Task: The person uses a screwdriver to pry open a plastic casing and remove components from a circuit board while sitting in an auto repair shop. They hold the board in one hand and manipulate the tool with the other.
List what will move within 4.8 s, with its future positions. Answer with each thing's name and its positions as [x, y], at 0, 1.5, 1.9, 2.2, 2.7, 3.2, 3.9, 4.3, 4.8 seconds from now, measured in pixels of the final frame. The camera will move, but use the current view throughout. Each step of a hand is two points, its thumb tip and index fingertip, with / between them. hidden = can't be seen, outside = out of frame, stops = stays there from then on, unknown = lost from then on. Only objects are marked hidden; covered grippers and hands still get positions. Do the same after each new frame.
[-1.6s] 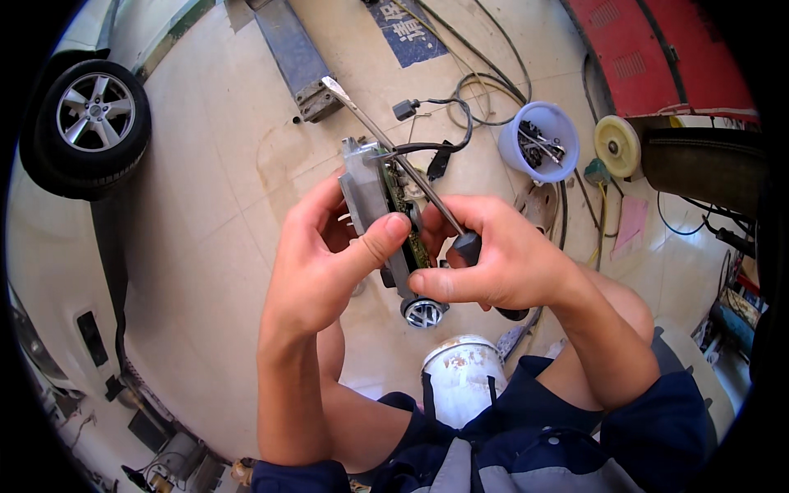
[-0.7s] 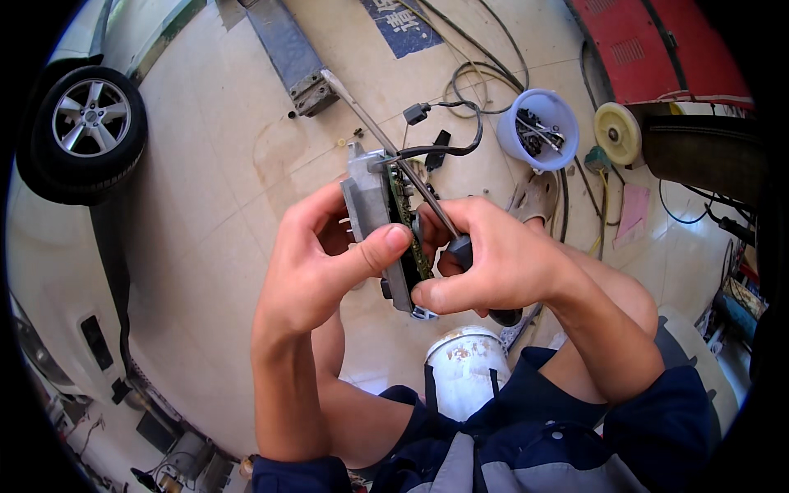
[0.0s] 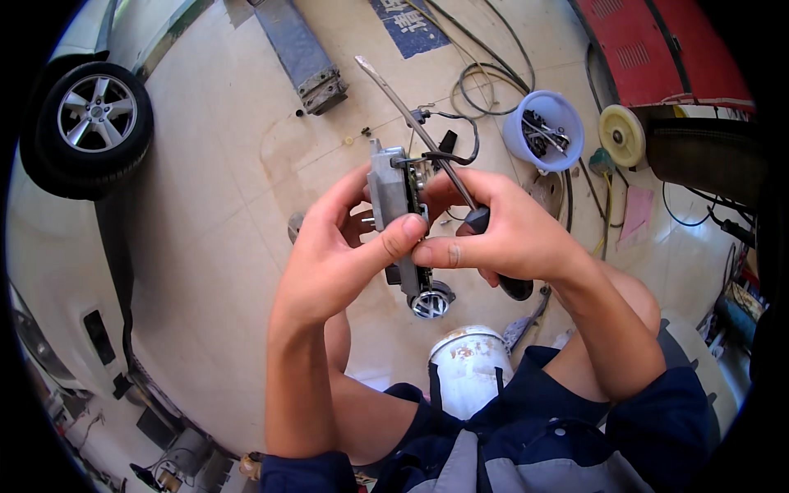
flathead screwdriver with dark handle: [459, 185] [475, 197] [514, 317] [624, 415] outside outside outside outside outside
gray casing with green circuit board and cable: [398, 216] [361, 229] [366, 370] outside outside outside outside outside outside
left hand: [425, 220]/[400, 167] [305, 168]/[374, 181] [330, 393]/[365, 298] outside outside outside outside outside outside
right hand: [423, 258]/[422, 215] [450, 206]/[448, 198] [521, 346]/[523, 326] [612, 420]/[611, 409] outside outside outside outside outside

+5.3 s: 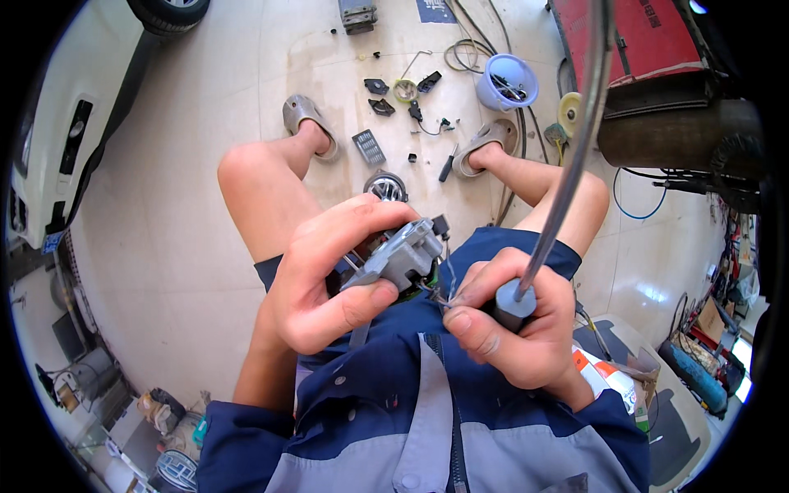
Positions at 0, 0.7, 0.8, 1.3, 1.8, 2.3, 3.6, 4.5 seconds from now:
flathead screwdriver with dark handle: [545, 244] [516, 276] [518, 285] [545, 265] [532, 252] [511, 297] [463, 369] [441, 274]
gray casing with green circuit board and cable: [398, 260] [345, 256] [339, 258] [356, 251] [380, 248] [371, 309] [368, 370] [380, 172]
left hand: [386, 306]/[406, 214] [288, 226]/[387, 230] [284, 219]/[380, 233] [355, 177]/[405, 229] [424, 178]/[418, 247] [414, 242]/[427, 308] [401, 340]/[405, 388] [319, 131]/[391, 149]
right hand: [454, 322]/[469, 309] [557, 304]/[547, 278] [563, 311]/[553, 287] [590, 283]/[575, 274] [556, 263]/[576, 269] [529, 304]/[552, 302] [474, 372]/[489, 375] [452, 292]/[457, 308]

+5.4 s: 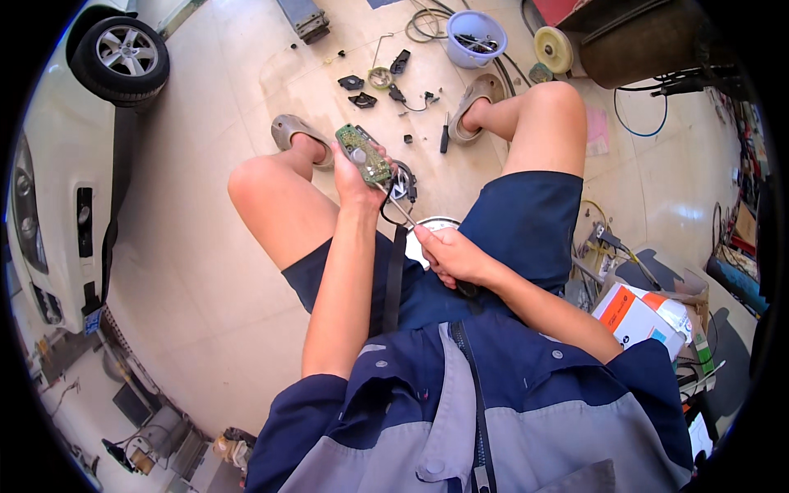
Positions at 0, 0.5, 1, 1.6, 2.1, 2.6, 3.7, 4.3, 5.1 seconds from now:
flathead screwdriver with dark handle: [413, 222] [413, 229] [409, 225] [412, 234] [412, 235] [420, 240] [429, 225] [419, 228] [426, 236]
gray casing with green circuit board and cable: [364, 154] [348, 155] [347, 154] [352, 155] [355, 154] [366, 160] [378, 171] [369, 167] [334, 133]
left hand: [332, 143]/[370, 144] [308, 154]/[346, 139] [312, 152]/[340, 136] [320, 150]/[356, 141] [333, 138]/[361, 145] [338, 146]/[376, 153] [356, 147]/[378, 161] [342, 146]/[367, 154] [307, 122]/[335, 119]
right hand: [418, 228]/[440, 261] [419, 240]/[419, 251] [415, 240]/[419, 250] [419, 236]/[421, 262] [418, 240]/[423, 264] [419, 250]/[432, 265] [435, 232]/[446, 256] [424, 238]/[432, 261] [449, 248]/[444, 287]

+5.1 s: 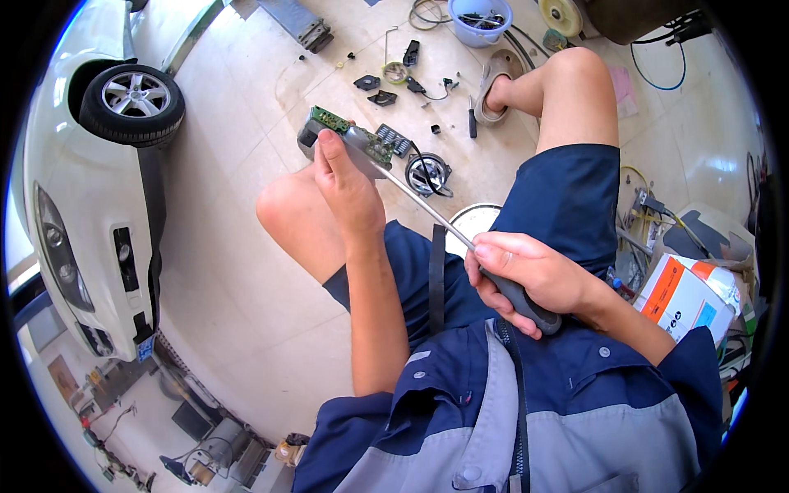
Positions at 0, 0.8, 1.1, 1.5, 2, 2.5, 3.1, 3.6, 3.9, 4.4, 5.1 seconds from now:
flathead screwdriver with dark handle: [457, 234] [462, 234] [455, 239] [460, 239] [446, 246] [491, 242] [510, 191] [435, 105] [534, 182] [548, 199] [533, 246]
gray casing with green circuit board and cable: [350, 141] [351, 140] [349, 132] [365, 135] [366, 137] [375, 172] [359, 185] [411, 210] [361, 228] [368, 230] [385, 268]
left hand: [320, 135]/[349, 126] [323, 135]/[352, 132] [342, 128]/[363, 142] [374, 136]/[378, 155] [366, 141]/[381, 159] [343, 157]/[370, 154] [304, 164]/[366, 164] [363, 172]/[426, 175] [317, 189]/[393, 196] [317, 187]/[403, 208] [353, 206]/[423, 266]
right hand: [482, 244]/[482, 285] [484, 242]/[487, 282] [471, 247]/[474, 287] [470, 247]/[476, 276] [457, 250]/[464, 278] [494, 253]/[483, 264] [507, 230]/[491, 214] [443, 150]/[437, 124] [568, 205]/[548, 177] [576, 225]/[569, 194] [554, 258]/[586, 264]

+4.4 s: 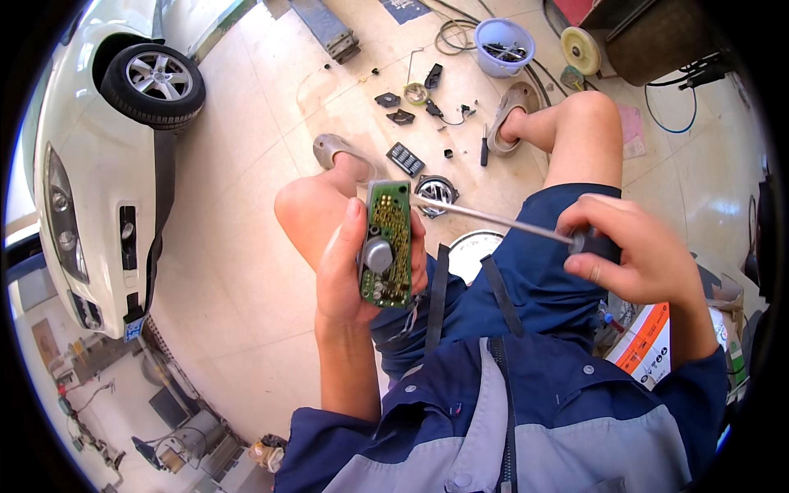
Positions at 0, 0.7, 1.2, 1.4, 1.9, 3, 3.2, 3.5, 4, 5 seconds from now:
flathead screwdriver with dark handle: [550, 233] [532, 274] [523, 298] [523, 295] [524, 307] [522, 323] [536, 251] [471, 214] [453, 216] [467, 240]
gray casing with green circuit board and cable: [386, 244] [395, 281] [392, 300] [395, 304] [417, 317] [439, 335] [381, 280] [402, 272] [408, 264] [422, 290]
left hand: [344, 198]/[419, 227] [373, 220]/[430, 283] [383, 234]/[429, 273] [389, 232]/[427, 285] [399, 245]/[453, 306] [436, 269]/[469, 325] [329, 216]/[398, 263] [369, 223]/[413, 246] [437, 287]/[412, 245] [435, 295]/[427, 264]
right hand: [572, 258]/[569, 230] [549, 287]/[579, 295] [542, 313]/[561, 324] [539, 313]/[558, 317] [540, 318]/[557, 317] [532, 330]/[550, 325] [538, 281]/[544, 277] [431, 251]/[435, 233] [427, 271]/[431, 251] [443, 289]/[452, 272]

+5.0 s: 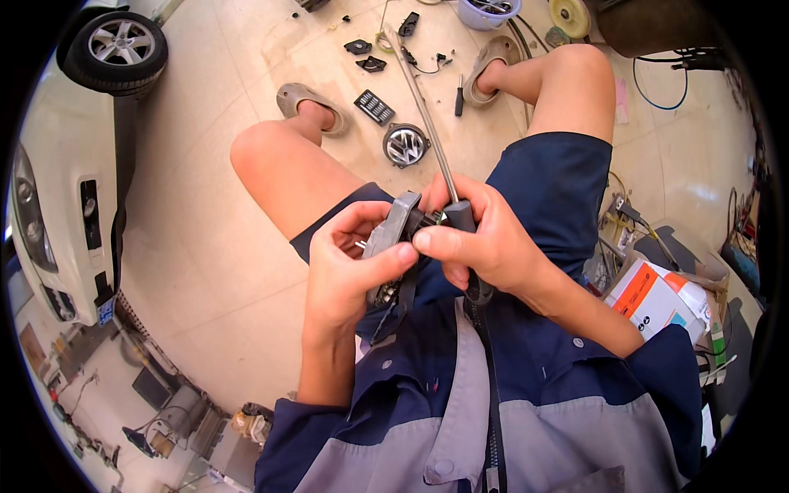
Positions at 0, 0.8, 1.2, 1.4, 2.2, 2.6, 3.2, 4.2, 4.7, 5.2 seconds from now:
flathead screwdriver with dark handle: [449, 181] [427, 176] [443, 207] [449, 259] [464, 262] [442, 269] [438, 272] [476, 133] [493, 111] [488, 115]
gray casing with green circuit board and cable: [396, 240] [384, 227] [331, 201] [311, 202] [311, 195] [332, 194] [318, 191] [418, 195] [365, 163] [311, 138]
left hand: [411, 246]/[400, 211] [351, 194]/[388, 195] [278, 187]/[330, 174] [265, 192]/[305, 169] [263, 175]/[302, 153] [283, 172]/[327, 158] [274, 169]/[310, 157] [415, 216]/[391, 168] [387, 169]/[364, 127] [370, 124]/[338, 156]
right hand: [422, 238]/[431, 219] [393, 202]/[409, 206] [438, 240]/[431, 231] [480, 286]/[456, 259] [492, 262]/[478, 292] [466, 277]/[473, 311] [456, 285]/[467, 316] [436, 218]/[450, 164] [485, 142]/[464, 116] [497, 156]/[482, 134]

